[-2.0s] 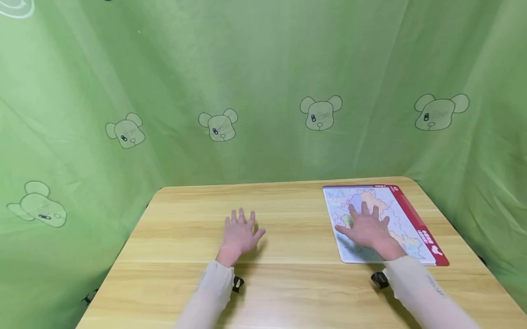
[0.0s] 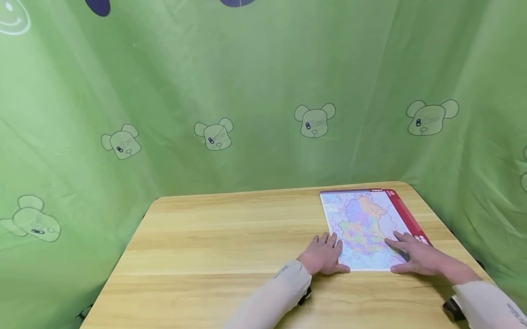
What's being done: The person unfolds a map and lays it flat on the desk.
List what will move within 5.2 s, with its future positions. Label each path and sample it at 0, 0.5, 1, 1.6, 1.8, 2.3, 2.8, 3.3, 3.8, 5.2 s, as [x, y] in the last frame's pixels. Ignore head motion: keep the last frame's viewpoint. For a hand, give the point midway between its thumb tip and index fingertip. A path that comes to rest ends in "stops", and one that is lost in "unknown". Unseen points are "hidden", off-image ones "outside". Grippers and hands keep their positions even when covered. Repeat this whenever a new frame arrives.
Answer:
colorful map with red border: [375, 228] [367, 228] [354, 229] [343, 229] [340, 229] [332, 228] [323, 227] [316, 228] [308, 229] [291, 228]
right hand: [397, 254] [388, 253] [376, 254] [365, 254] [362, 255] [354, 253] [349, 251] [348, 251] [339, 250] [326, 250]

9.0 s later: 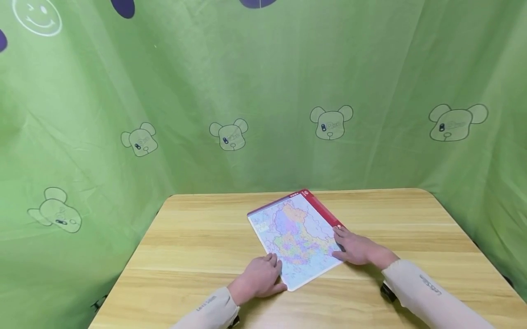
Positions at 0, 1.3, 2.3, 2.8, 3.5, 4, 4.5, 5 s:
left hand: [296, 272] [291, 256] [269, 233] [270, 232] [268, 239] [266, 244] [265, 249] [265, 250]
right hand: [344, 243] [347, 235] [346, 271] [343, 277] [346, 271] [345, 265] [346, 261] [345, 259]

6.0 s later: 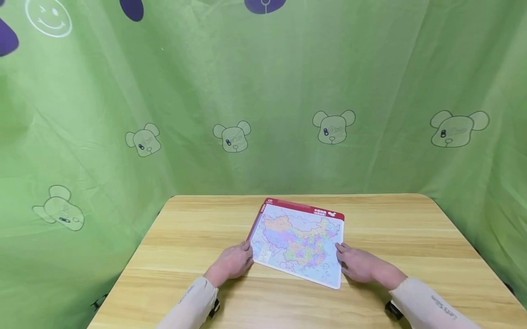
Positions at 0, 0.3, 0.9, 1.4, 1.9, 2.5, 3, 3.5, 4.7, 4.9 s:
left hand: [266, 254] [266, 255] [266, 259] [266, 263] [268, 268] [270, 272] [272, 273] [273, 274] [275, 253] [272, 244]
right hand: [349, 259] [349, 258] [349, 254] [348, 248] [349, 244] [350, 243] [350, 243] [349, 240] [346, 247] [344, 257]

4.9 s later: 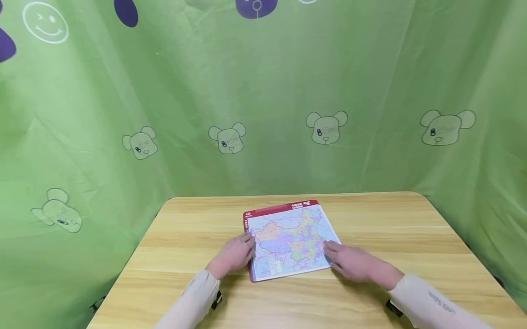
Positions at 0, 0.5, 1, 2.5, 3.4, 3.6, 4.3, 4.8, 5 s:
left hand: [268, 243] [264, 232] unknown
right hand: [338, 254] [333, 278] [331, 282] [336, 271] [338, 264] [338, 263] [339, 259] stops

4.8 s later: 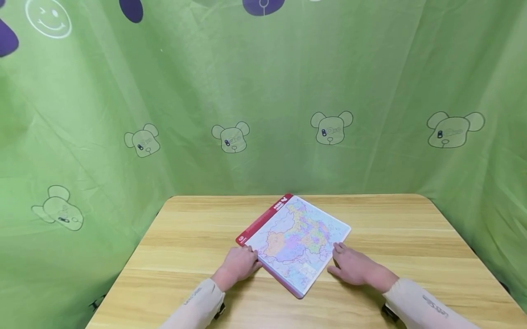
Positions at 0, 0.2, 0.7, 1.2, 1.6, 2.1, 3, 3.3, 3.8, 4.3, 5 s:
left hand: [271, 260] [270, 261] [272, 261] [273, 260] [275, 261] [277, 266] [281, 273] [283, 276] [287, 280] stops
right hand: [343, 258] [342, 258] [341, 255] [341, 253] [341, 253] [342, 251] [342, 242] [342, 240] [341, 236] [340, 233] [340, 230]

